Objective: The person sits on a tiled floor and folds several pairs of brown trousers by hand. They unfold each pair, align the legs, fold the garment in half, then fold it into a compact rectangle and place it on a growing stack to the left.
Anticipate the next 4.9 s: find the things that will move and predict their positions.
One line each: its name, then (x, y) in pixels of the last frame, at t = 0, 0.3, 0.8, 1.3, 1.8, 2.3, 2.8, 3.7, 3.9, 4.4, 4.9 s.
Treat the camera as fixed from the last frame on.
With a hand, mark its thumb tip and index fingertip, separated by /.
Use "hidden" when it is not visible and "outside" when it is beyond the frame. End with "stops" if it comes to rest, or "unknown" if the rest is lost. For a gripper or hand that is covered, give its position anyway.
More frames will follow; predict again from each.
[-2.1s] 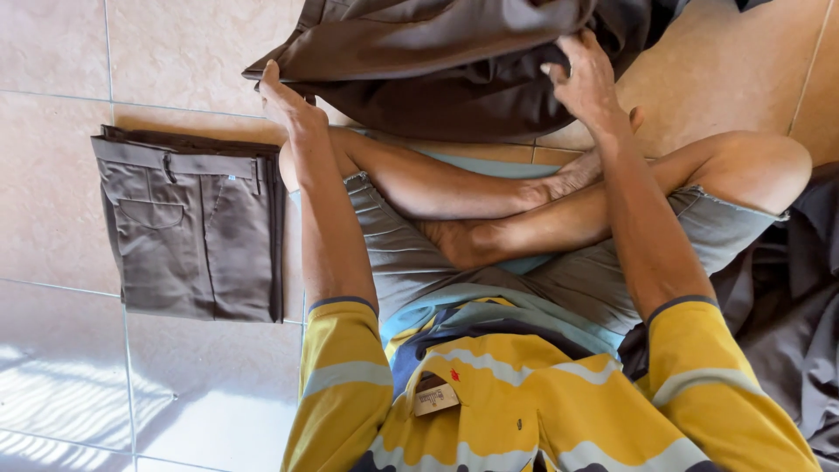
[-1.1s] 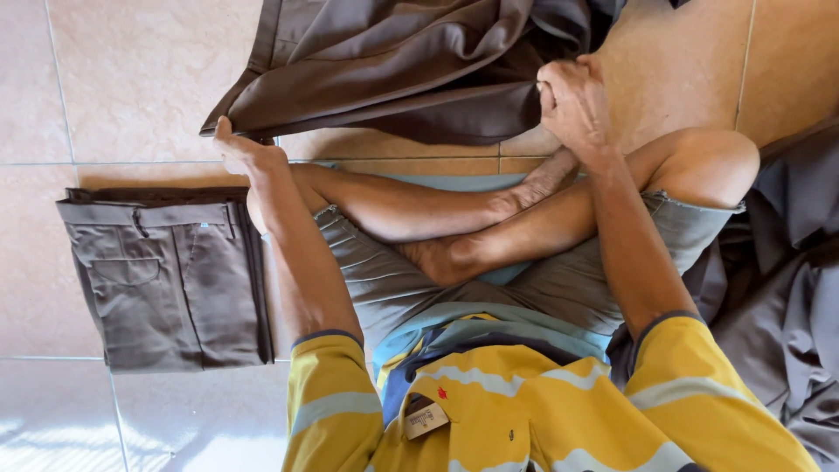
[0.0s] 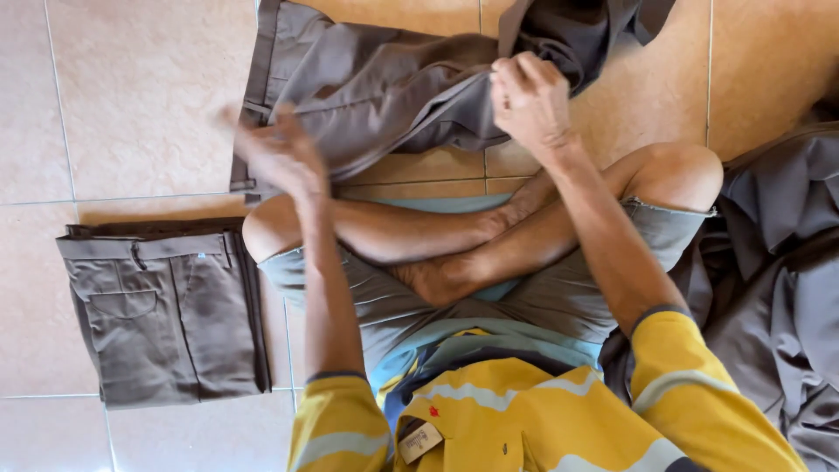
brown trousers: (400, 89) (416, 90) (375, 118) (405, 133) (403, 132) (406, 122) (405, 109) (446, 86) (414, 30) (405, 75) (367, 83)
left hand: (280, 111)/(230, 105) (397, 101)/(405, 82) (274, 117)/(277, 99) (270, 138)/(277, 125) (268, 141)/(277, 125) (262, 142)/(265, 121) (263, 142)/(264, 125) (269, 69)/(283, 69) outside (296, 138)/(288, 119) (344, 155)/(329, 118)
right hand: (500, 71)/(499, 72) (429, 93)/(429, 97) (486, 101)/(510, 95) (542, 119)/(532, 126) (523, 163)/(507, 158) (526, 109)/(518, 104) (520, 91)/(517, 84) outside outside (558, 129)/(548, 104) (559, 96)/(574, 88)

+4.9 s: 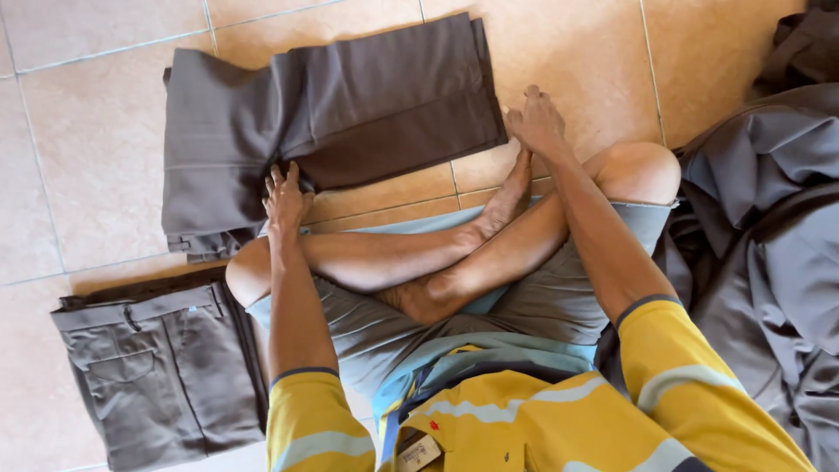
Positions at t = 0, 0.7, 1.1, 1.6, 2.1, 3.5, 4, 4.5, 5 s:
brown trousers: (328, 125) (328, 122) (329, 125) (326, 128) (341, 124) (379, 122) (339, 126) (323, 133) (368, 126)
left hand: (316, 195)/(296, 163) (349, 190)/(341, 172) (349, 190)/(349, 186) (355, 190)/(355, 186) (357, 189)/(343, 166) (357, 179)/(339, 155) (359, 187)/(341, 159) (354, 192)/(339, 161) (361, 185)/(350, 165)
right hand: (509, 112)/(522, 102) (496, 109)/(502, 111) (492, 104)/(502, 113) (508, 109)/(513, 111) (514, 90)/(529, 81) (542, 97)/(556, 74) (425, 97)/(421, 87) (474, 104)/(489, 107) (468, 100)/(493, 96)

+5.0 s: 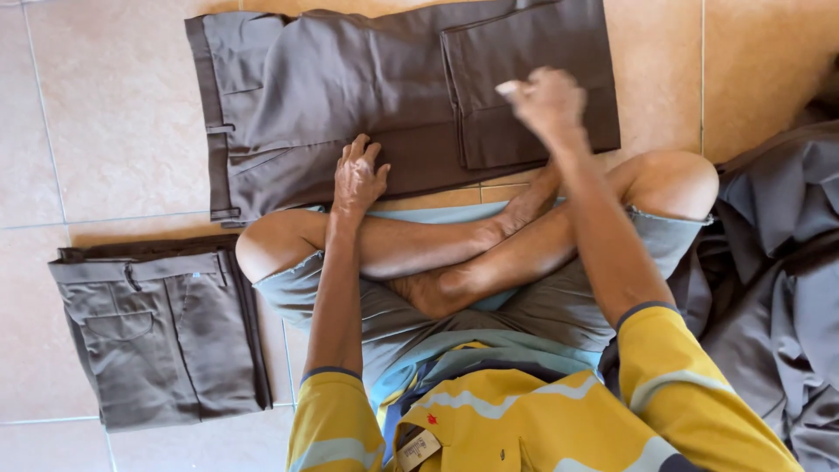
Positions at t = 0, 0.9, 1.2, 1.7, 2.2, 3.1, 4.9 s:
brown trousers: (400, 108) (377, 109) (378, 108) (413, 99) (362, 116) (404, 95) (278, 98)
left hand: (385, 169)/(378, 146) (386, 146)/(374, 141) (393, 149)/(387, 150) (434, 154)/(426, 127) (448, 158)/(465, 160) (402, 153)/(386, 158) (304, 12)/(297, 15)
right hand: (510, 91)/(535, 90) (559, 71)/(581, 60) (555, 82)/(571, 85) (599, 39)/(612, 40) (382, 22)/(396, 5) (504, 103)/(513, 111) (481, 111)/(500, 119)

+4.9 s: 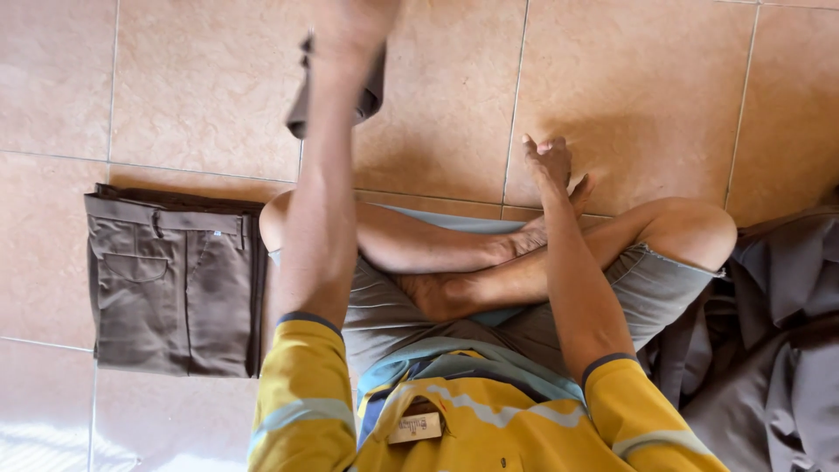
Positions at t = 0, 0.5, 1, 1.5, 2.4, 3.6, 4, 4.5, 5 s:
brown trousers: (343, 85) (423, 99) (435, 94) (468, 92) (490, 99) stops
left hand: (386, 13)/(380, 14) (464, 185)/(453, 160) (393, 166)/(380, 159) (411, 166)/(399, 159) (385, 131)/(375, 129) (388, 118)/(381, 120) (375, 121)/(366, 122) (375, 122)/(362, 119) (466, 175)/(434, 172)
right hand: (525, 137)/(541, 148) (528, 138)/(540, 150) (499, 150)/(511, 151) (567, 119)/(592, 101) (496, 154)/(528, 128) stops

